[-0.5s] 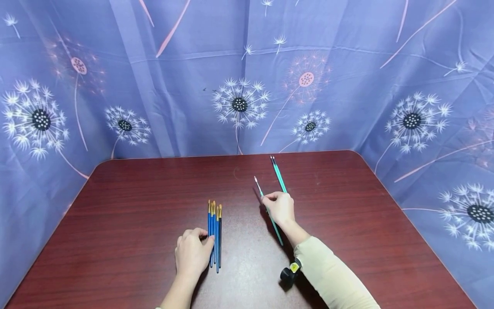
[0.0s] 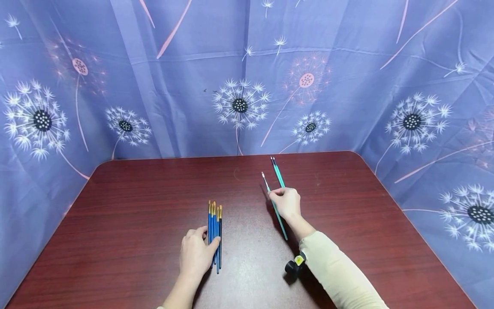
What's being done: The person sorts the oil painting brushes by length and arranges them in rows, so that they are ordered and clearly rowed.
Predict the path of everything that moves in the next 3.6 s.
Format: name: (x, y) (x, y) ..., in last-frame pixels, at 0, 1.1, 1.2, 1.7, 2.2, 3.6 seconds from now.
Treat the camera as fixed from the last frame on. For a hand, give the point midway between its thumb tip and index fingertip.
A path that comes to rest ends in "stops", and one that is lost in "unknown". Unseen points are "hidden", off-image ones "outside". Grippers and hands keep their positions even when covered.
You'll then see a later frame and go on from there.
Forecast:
bunch of blue paintbrushes: (215, 234) (235, 232) (238, 232) (252, 233) (260, 236) (266, 233)
single green paintbrush: (275, 207) (290, 192) (291, 191) (291, 182) (286, 180) (265, 178)
pair of green paintbrushes: (279, 179) (279, 179) (279, 179) (279, 179) (279, 179) (262, 178)
left hand: (215, 232) (239, 231) (241, 231) (256, 234) (264, 239) (270, 236)
right hand: (273, 193) (290, 180) (291, 178) (291, 172) (287, 171) (264, 179)

